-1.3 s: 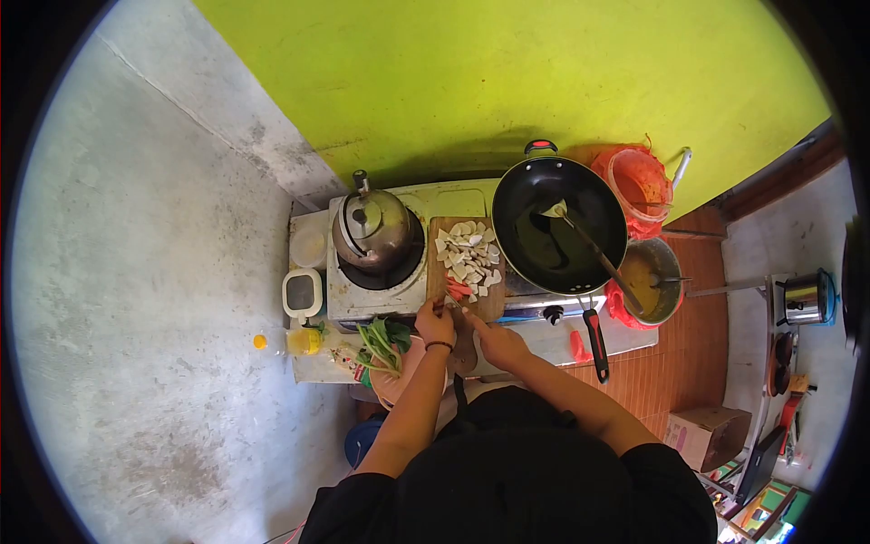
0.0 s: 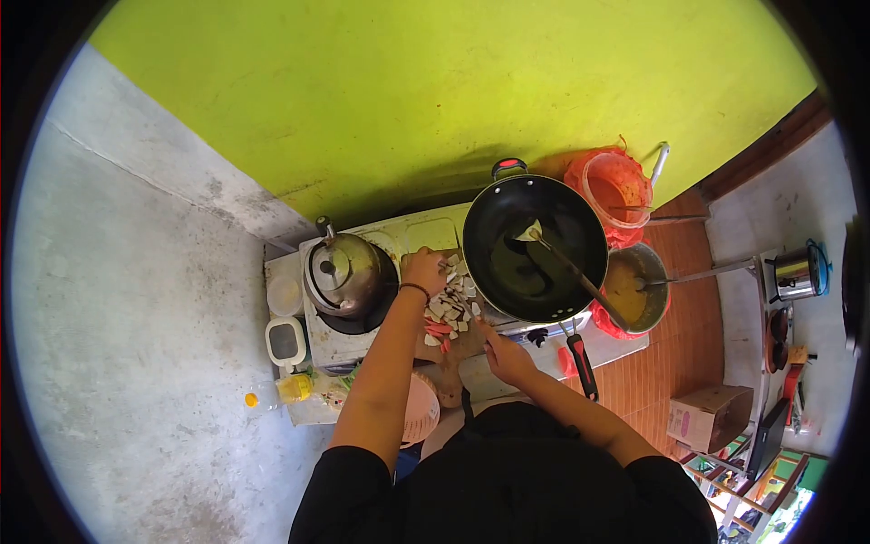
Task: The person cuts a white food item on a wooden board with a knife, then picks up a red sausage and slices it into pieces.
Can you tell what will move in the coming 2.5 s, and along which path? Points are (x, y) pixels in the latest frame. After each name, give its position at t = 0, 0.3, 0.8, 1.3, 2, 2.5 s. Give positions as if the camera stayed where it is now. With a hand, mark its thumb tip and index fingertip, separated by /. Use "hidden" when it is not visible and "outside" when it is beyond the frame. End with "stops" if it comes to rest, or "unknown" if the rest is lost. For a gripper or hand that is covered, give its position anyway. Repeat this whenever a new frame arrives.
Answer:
small kitchen knife: (477, 314) (477, 314) (475, 313) (444, 341) (440, 354) (439, 353)
small white food piece: hidden (436, 274) (434, 279) (405, 313) (430, 339) (429, 339)
left hand: (440, 272)/(444, 260) (437, 280)/(439, 272) (436, 282)/(435, 273) (405, 317)/(398, 314) (421, 343)/(416, 337) (423, 346)/(417, 340)
right hand: (488, 349)/(483, 317) (487, 345)/(481, 314) (484, 346)/(480, 313) (472, 368)/(457, 339) (469, 380)/(450, 355) (467, 381)/(444, 356)

